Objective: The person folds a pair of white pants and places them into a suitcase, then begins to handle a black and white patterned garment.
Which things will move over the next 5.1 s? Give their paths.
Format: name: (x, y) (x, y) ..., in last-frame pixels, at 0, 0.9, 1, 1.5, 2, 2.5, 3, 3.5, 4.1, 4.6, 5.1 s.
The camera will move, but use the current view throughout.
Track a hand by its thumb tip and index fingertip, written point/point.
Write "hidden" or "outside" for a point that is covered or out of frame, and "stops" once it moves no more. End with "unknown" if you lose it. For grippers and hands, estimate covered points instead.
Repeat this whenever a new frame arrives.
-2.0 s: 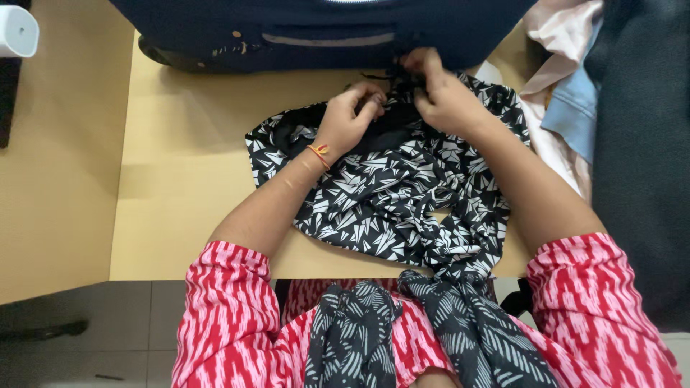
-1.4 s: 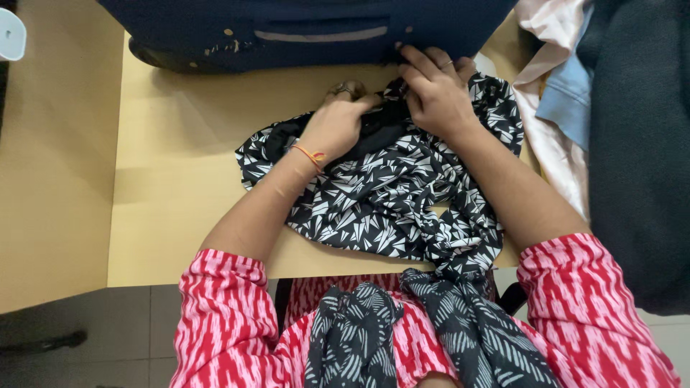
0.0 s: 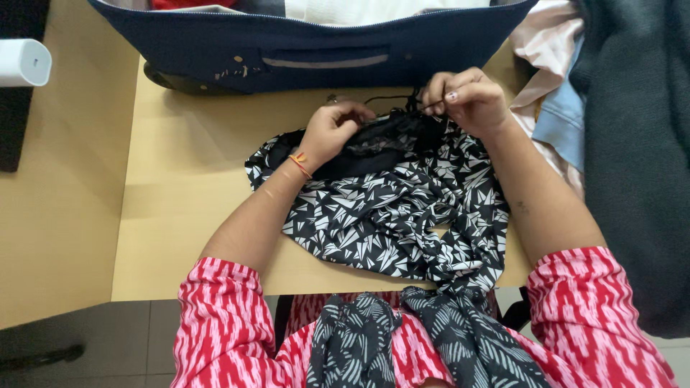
left hand: (355, 121)/(367, 114) (363, 118)/(369, 123) (361, 117)/(372, 115) (365, 131)/(354, 137) (360, 116)/(354, 121) (361, 109)/(376, 108) (374, 128)/(381, 121) (378, 131)/(379, 115) (380, 128)/(374, 126) (383, 135)/(380, 133) (381, 128)/(377, 123)
right hand: (453, 98)/(460, 117) (413, 114)/(408, 127) (405, 114)/(395, 130) (409, 111)/(412, 124) (407, 139)/(411, 130) (409, 108)/(399, 104) (399, 120)/(394, 109) (393, 129)/(388, 123) (386, 129)/(385, 123) (392, 121)/(392, 112) (389, 135)/(387, 123)

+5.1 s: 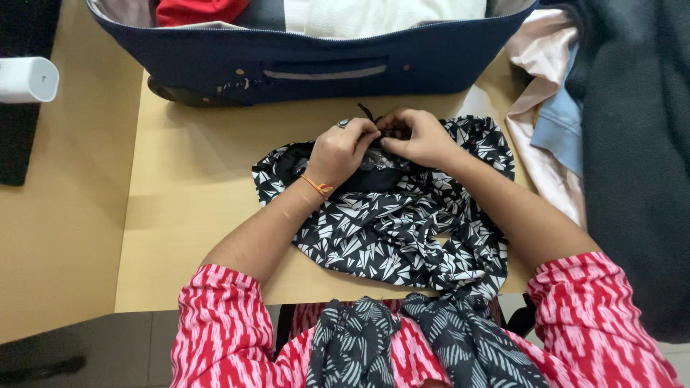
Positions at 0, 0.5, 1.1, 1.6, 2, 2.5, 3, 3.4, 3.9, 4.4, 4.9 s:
left hand: (376, 134)/(372, 130) (374, 134)/(367, 132) (367, 127)/(366, 126) (369, 129)/(367, 112) (370, 128)/(366, 122) (368, 135)/(356, 126) (358, 123)/(357, 131) (344, 110)/(347, 130) (363, 127)/(375, 128) (377, 139)/(385, 131) (372, 137)/(363, 127)
right hand: (384, 141)/(381, 129) (388, 144)/(384, 136) (382, 131)/(383, 126) (387, 136)/(390, 126) (385, 126)/(393, 114) (391, 135)/(392, 126) (403, 126)/(406, 138) (395, 134)/(394, 140) (396, 124)/(390, 130) (392, 129)/(386, 117) (386, 131)/(380, 124)

